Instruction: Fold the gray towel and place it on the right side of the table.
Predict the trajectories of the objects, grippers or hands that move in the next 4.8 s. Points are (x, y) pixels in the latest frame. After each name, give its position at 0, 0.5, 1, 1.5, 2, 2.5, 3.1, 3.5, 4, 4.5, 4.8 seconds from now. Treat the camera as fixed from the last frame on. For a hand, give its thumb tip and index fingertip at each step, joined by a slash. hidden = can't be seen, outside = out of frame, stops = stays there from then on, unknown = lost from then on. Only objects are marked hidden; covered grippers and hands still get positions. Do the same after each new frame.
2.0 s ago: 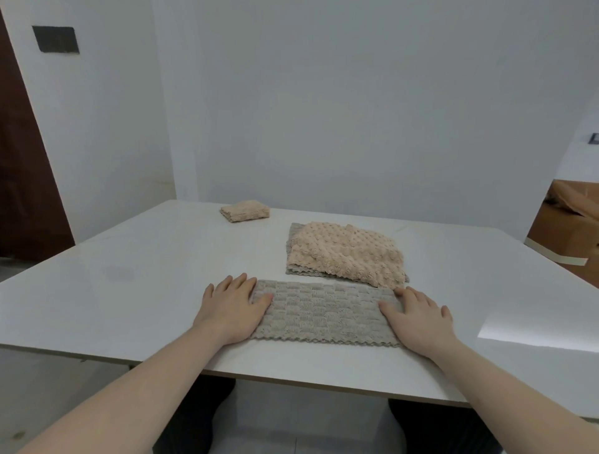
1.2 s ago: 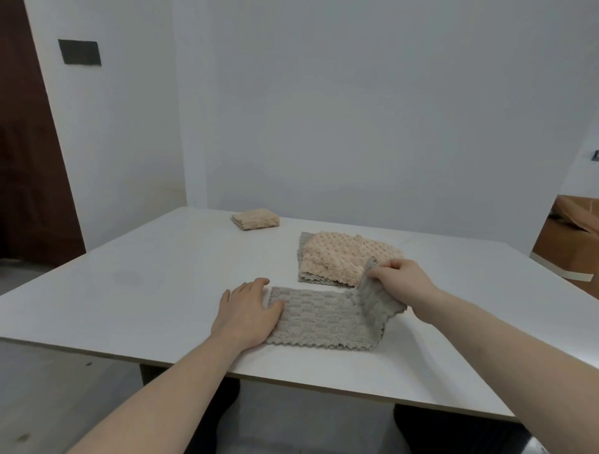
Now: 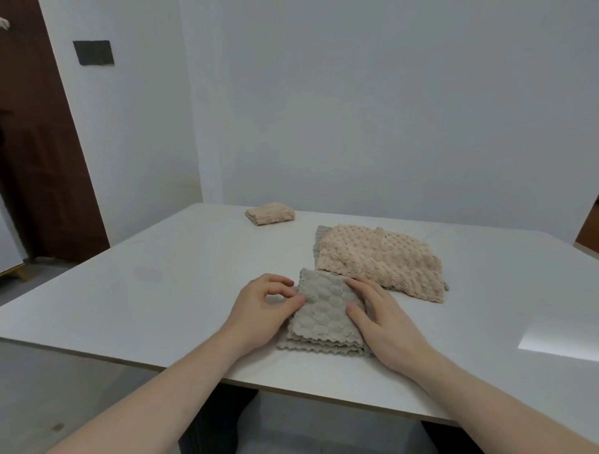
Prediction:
gray textured towel: (327, 313) (322, 314) (329, 315) (325, 315) (325, 315) (325, 313) (326, 315) (332, 292) (407, 215) (597, 200) outside
left hand: (304, 296)/(301, 303) (297, 301)/(290, 298) (319, 312)/(312, 281) (317, 311)/(303, 280) (305, 307)/(288, 284) (297, 309)/(286, 311) (305, 317)/(298, 300) (305, 299)/(305, 294) (370, 225)/(364, 219) (570, 205)/(571, 206) (572, 204)/(580, 215)
right hand: (349, 301)/(347, 278) (342, 310)/(343, 284) (346, 311)/(346, 281) (343, 322)/(341, 290) (346, 329)/(356, 300) (352, 329)/(358, 296) (341, 359)/(340, 312) (366, 294)/(351, 295) (449, 211)/(441, 204) outside outside

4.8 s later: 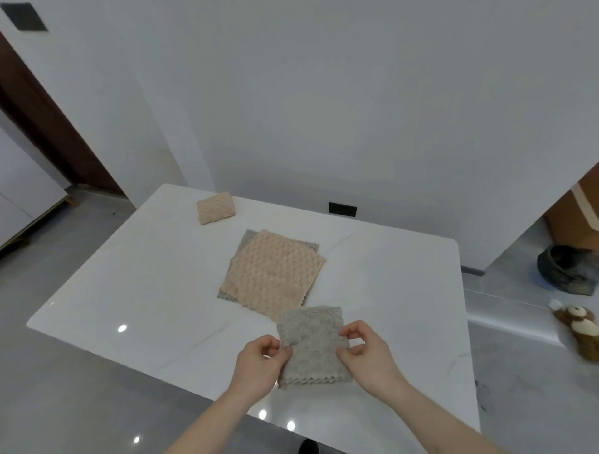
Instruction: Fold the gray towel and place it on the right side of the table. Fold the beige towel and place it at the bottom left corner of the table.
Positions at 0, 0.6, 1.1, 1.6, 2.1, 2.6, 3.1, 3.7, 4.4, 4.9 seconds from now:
gray textured towel: (314, 345) (377, 345) (430, 355) (429, 336) (436, 289) (429, 261) (420, 263) stops
left hand: (288, 349)/(284, 360) (356, 345)/(355, 354) (422, 368)/(427, 380) (421, 348)/(423, 356) (433, 296)/(434, 299) (432, 263)/(430, 265) (437, 287)/(424, 267) (434, 312)/(421, 292) (413, 362)/(400, 332) (438, 393)/(422, 357)
right hand: (341, 352)/(341, 340) (409, 348)/(408, 338) (467, 345)/(463, 336) (465, 328)/(457, 319) (465, 276)/(456, 269) (452, 250)/(442, 244) (450, 270)/(430, 255) (456, 283)/(427, 267) (456, 322)/(437, 293) (476, 357)/(455, 319)

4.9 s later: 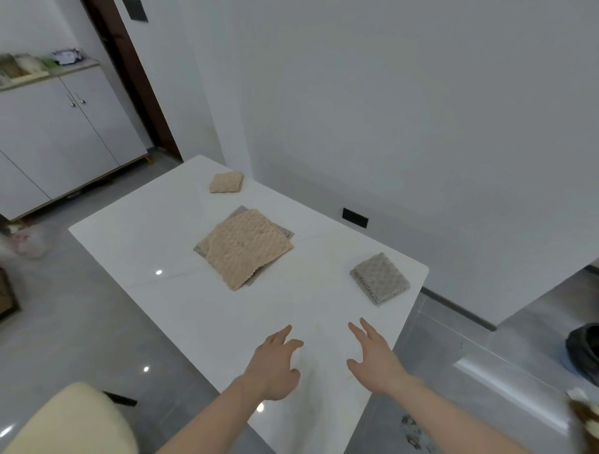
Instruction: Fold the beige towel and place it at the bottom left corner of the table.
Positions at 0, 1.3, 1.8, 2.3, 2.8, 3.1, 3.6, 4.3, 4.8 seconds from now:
left hand: (292, 367)/(301, 337) (164, 338)/(184, 306) (124, 328)/(144, 298) (142, 271)/(162, 252) (151, 263)/(172, 249) (157, 254)/(177, 242) (166, 251)/(187, 242) (188, 261)/(200, 248) (183, 258)/(194, 245)
right hand: (350, 356)/(351, 319) (242, 361)/(261, 327) (206, 345)/(226, 314) (195, 299)/(219, 280) (190, 292)/(217, 276) (197, 285)/(222, 270) (193, 275)/(215, 262) (215, 273)/(218, 264) (213, 275)/(220, 269)

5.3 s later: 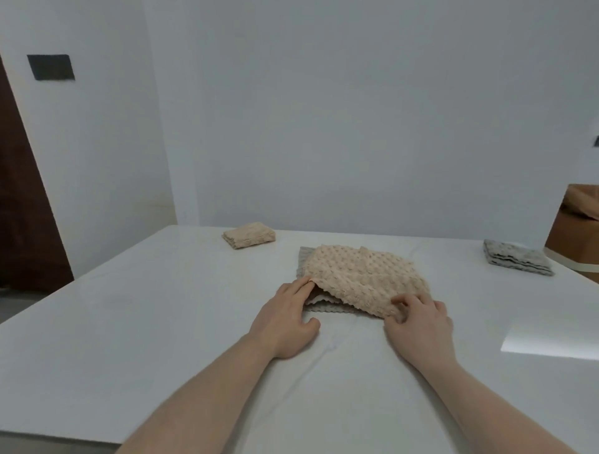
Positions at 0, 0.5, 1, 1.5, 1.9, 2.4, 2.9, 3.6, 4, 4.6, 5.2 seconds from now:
beige textured towel: (365, 278) (358, 280) (357, 280) (347, 304) (334, 324) (343, 370) (331, 357) (324, 342) (321, 358) (322, 357) (326, 354)
left hand: (315, 314)/(316, 275) (301, 297)/(303, 287) (295, 305)/(303, 301) (270, 335)/(278, 334) (211, 282)/(224, 287) (225, 241)/(204, 262) (244, 257)/(251, 273) (242, 285)/(252, 288) (231, 341)/(239, 340) (234, 372)/(224, 365) (310, 347)/(312, 322)
right hand: (395, 317)/(393, 302) (404, 308)/(399, 304) (405, 303)/(404, 320) (409, 349)/(410, 365) (464, 302)/(453, 310) (460, 246)/(455, 254) (398, 260)/(397, 270) (390, 293)/(383, 294) (401, 361)/(390, 362) (392, 412)/(391, 410) (336, 356)/(345, 326)

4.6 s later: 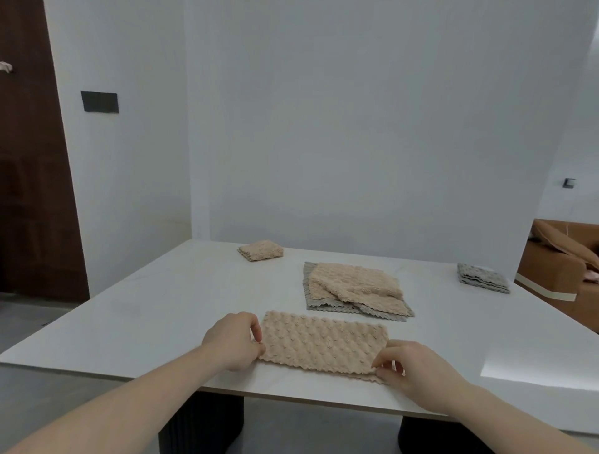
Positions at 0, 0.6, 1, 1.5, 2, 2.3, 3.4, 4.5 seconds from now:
beige textured towel: (324, 344) (326, 342) (326, 335) (319, 334) (319, 334) (315, 337) (323, 340) (288, 334)
left hand: (264, 343)/(257, 338) (318, 329)/(318, 314) (321, 326)/(314, 308) (294, 320)/(281, 302) (278, 320)/(271, 306) (275, 317)/(267, 321) (268, 319)/(268, 310) (267, 311)/(267, 329)
right hand: (375, 369)/(374, 370) (336, 337)/(343, 319) (336, 329)/(343, 309) (342, 333)/(354, 311) (356, 321)/(363, 312) (353, 330)/(362, 312) (372, 336)/(384, 333) (292, 304)/(297, 291)

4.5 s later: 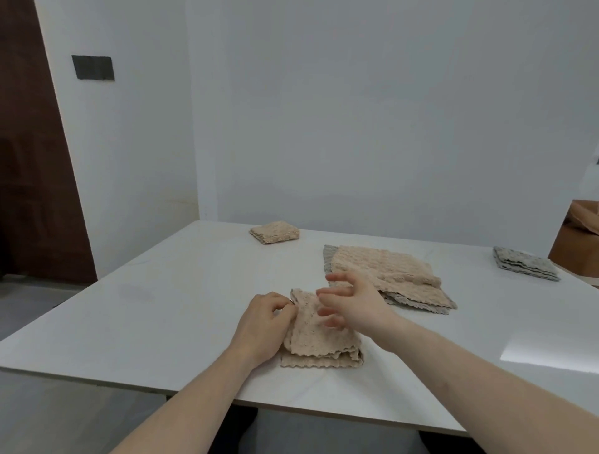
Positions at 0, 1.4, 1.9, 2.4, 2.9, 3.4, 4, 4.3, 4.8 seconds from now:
beige textured towel: (317, 332) (323, 333) (321, 333) (317, 332) (316, 333) (322, 322) (300, 227) (254, 215) (173, 198)
left hand: (292, 305)/(292, 325) (314, 328)/(314, 300) (311, 325)/(305, 298) (294, 320)/(278, 301) (297, 320)/(286, 318) (300, 320)/(290, 326) (267, 230)/(265, 220) (223, 211)/(227, 204) (143, 196)/(156, 191)
right hand: (322, 297)/(326, 281) (336, 326)/(335, 291) (337, 334)/(337, 304) (341, 339)/(348, 309) (341, 336)/(334, 306) (347, 323)/(337, 308) (332, 228)/(333, 218) (283, 217)/(292, 212) (200, 197)/(219, 194)

